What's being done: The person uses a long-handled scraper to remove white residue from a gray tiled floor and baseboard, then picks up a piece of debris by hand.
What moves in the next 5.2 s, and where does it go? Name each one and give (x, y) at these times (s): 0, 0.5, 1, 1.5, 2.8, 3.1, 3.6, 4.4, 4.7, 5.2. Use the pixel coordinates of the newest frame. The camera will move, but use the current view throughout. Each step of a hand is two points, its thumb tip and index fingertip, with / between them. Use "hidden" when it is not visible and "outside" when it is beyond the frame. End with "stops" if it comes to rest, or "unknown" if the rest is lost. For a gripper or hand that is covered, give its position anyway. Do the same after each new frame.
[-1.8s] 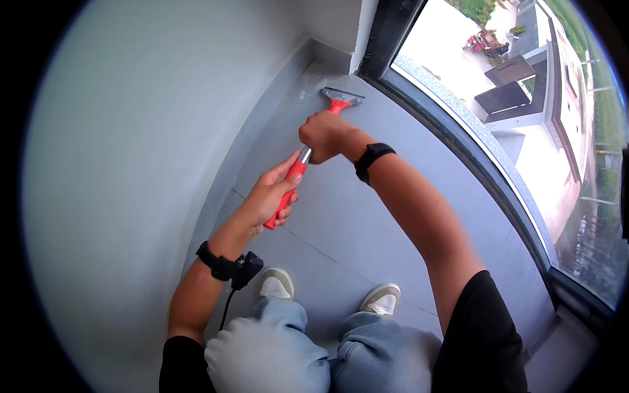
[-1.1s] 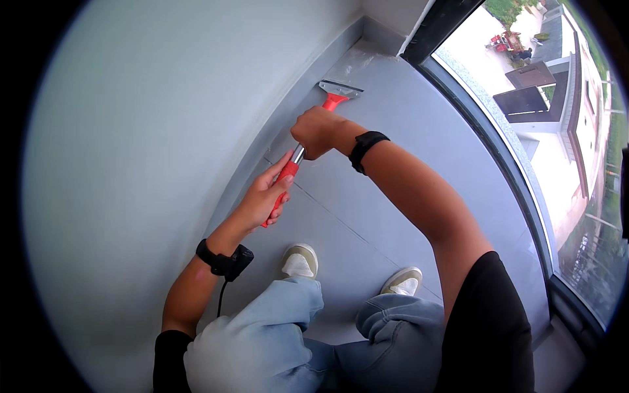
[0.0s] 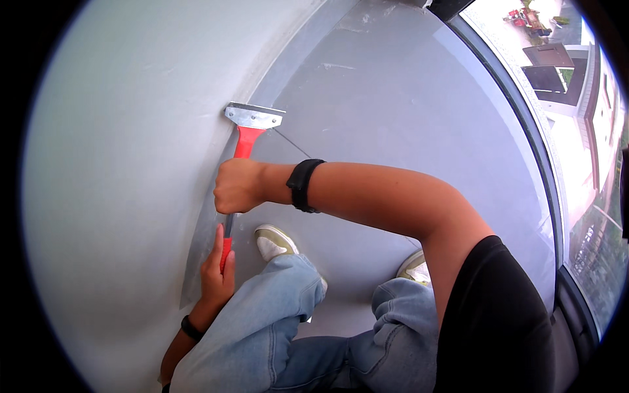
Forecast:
long scraper with red handle: (231, 215) (231, 210) (233, 204) (232, 198) (235, 189) (236, 182) (239, 175) (212, 294) (220, 275) (225, 295)
left hand: (230, 253)/(217, 225) (230, 249)/(218, 219) (227, 243)/(219, 213) (224, 237)/(217, 207) (230, 233)/(220, 204) (231, 228)/(222, 198) (237, 218)/(224, 188) (218, 312)/(208, 303) (228, 298)/(215, 289) (233, 314)/(232, 308)
right hand: (237, 200)/(239, 195) (240, 194)/(241, 192) (244, 188)/(246, 185) (244, 181)/(247, 179) (249, 176)/(251, 171) (250, 170)/(253, 165) (256, 163)/(258, 161) (212, 285)/(209, 282) (220, 268)/(218, 264) (226, 290)/(223, 286)

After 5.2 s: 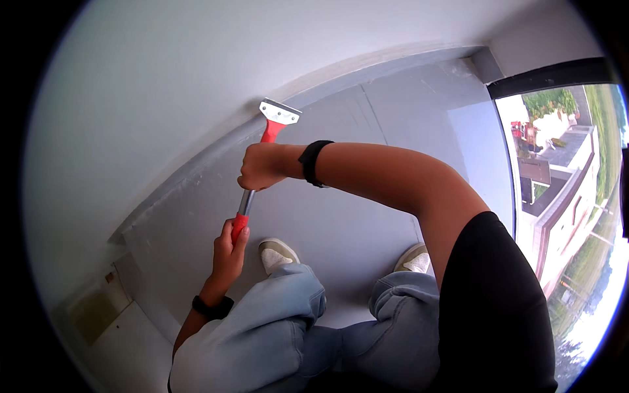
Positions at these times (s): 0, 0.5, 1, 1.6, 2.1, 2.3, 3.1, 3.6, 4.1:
long scraper with red handle: (250, 193) (243, 199) (255, 170) (226, 177) (259, 185) (252, 197) (289, 181) (296, 172) (318, 164)
left hand: (246, 229)/(242, 223) (238, 229)/(234, 230) (236, 213)/(234, 199) (201, 229)/(205, 247) (234, 257)/(236, 286) (238, 269)/(241, 297) (274, 261)/(272, 289) (279, 255)/(276, 286) (297, 265)/(287, 297)
right hand: (257, 186)/(259, 177) (252, 190)/(255, 183) (265, 168)/(268, 157) (253, 159)/(247, 153) (277, 165)/(281, 151) (271, 163)/(279, 154) (308, 157)/(311, 141) (309, 151)/(313, 135) (328, 145)/(339, 127)

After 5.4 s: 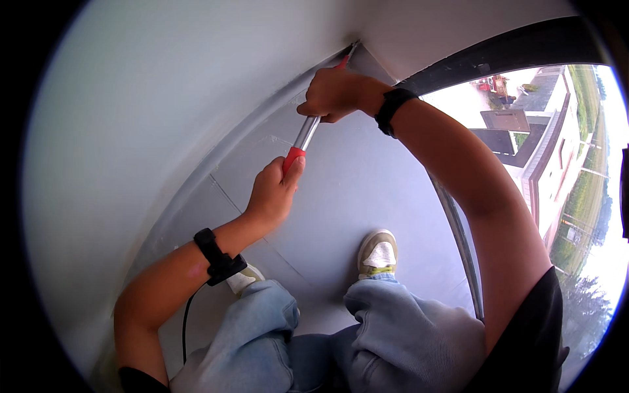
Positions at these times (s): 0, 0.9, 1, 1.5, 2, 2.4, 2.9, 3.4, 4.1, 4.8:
long scraper with red handle: (312, 122) (316, 120) (311, 126) (236, 243) (250, 230) (238, 234) (202, 246) (201, 242) (198, 250) (196, 255)
left hand: (301, 155)/(293, 181) (307, 151)/(295, 170) (302, 154)/(290, 170) (241, 273)/(247, 280) (255, 257)/(264, 270) (249, 269)/(233, 256) (219, 271)/(201, 261) (210, 269)/(204, 253) (218, 276)/(203, 274) (210, 278)/(205, 286)
right hand: (321, 114)/(320, 108) (331, 110)/(325, 105) (327, 113)/(322, 109) (233, 222)/(228, 222) (255, 219)/(249, 211) (248, 218)/(234, 216) (200, 221)/(198, 233) (199, 228)/(195, 226) (192, 233)/(188, 236) (197, 237)/(192, 246)

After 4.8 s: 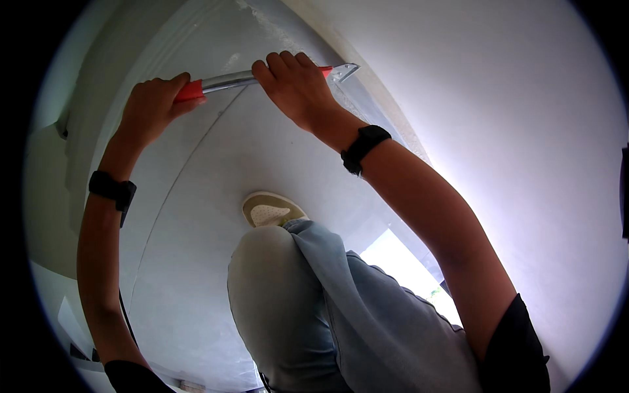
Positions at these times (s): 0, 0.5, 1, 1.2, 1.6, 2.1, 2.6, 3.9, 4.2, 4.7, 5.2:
long scraper with red handle: (244, 78) (247, 85) (249, 87) (249, 84) (253, 84) (260, 93) (274, 107) (278, 104) (280, 124) (282, 114) (291, 119)
left hand: (198, 100)/(179, 90) (204, 105)/(188, 96) (210, 104)/(195, 94) (211, 99)/(199, 89) (216, 97)/(205, 84) (223, 105)/(212, 91) (236, 116)/(224, 102) (238, 119)/(223, 104) (245, 140)/(229, 125) (240, 124)/(230, 107) (253, 126)/(242, 109)
right hand: (276, 83)/(266, 73) (280, 89)/(269, 80) (286, 94)/(272, 81) (284, 91)/(273, 80) (284, 90)/(278, 84) (290, 99)/(283, 91) (305, 115)/(299, 108) (311, 112)/(304, 102) (311, 128)/(305, 119) (313, 125)/(306, 115) (320, 129)/(315, 122)

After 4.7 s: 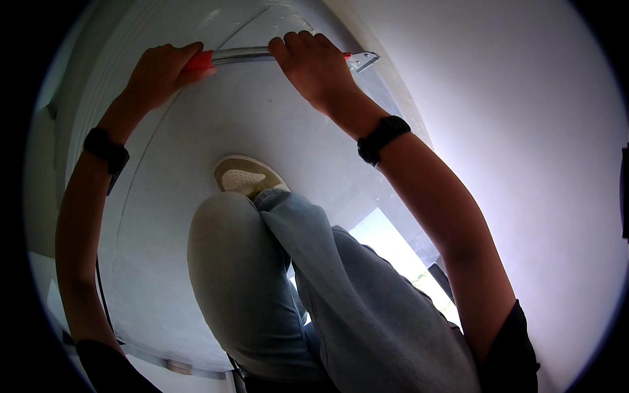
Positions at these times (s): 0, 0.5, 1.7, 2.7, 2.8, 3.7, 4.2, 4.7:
long scraper with red handle: (255, 53) (266, 58) (324, 128) (220, 54) (218, 86) (258, 79) (250, 63) (254, 77)
left hand: (205, 71)/(194, 53) (219, 71)/(207, 53) (282, 147)/(260, 126) (193, 103)/(180, 94) (191, 109)/(179, 99) (218, 90)/(208, 77) (209, 72)/(199, 58) (215, 92)/(203, 78)
right hand: (293, 64)/(283, 53) (302, 68)/(295, 61) (353, 132)/(347, 125) (246, 76)/(236, 74) (244, 82)/(234, 80) (282, 84)/(277, 78) (274, 69)/(270, 63) (281, 84)/(276, 77)

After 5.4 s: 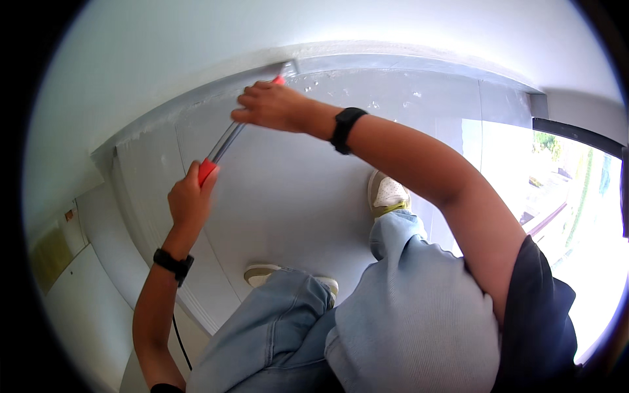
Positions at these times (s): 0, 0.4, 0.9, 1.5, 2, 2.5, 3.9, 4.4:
long scraper with red handle: (233, 131) (228, 136) (212, 147) (222, 140) (224, 139) (305, 116) (319, 121) (309, 125)
left hand: (214, 168)/(199, 173) (214, 176)/(202, 182) (204, 188)/(194, 195) (211, 178)/(199, 185) (210, 179)/(200, 185) (285, 156)/(266, 166) (302, 167)/(287, 179) (294, 173)/(281, 184)
right hand: (250, 115)/(239, 116) (247, 117)/(239, 118) (229, 127)/(221, 130) (241, 121)/(232, 123) (242, 120)/(235, 122) (321, 101)/(319, 101) (336, 106)/(329, 105) (328, 111)/(319, 109)

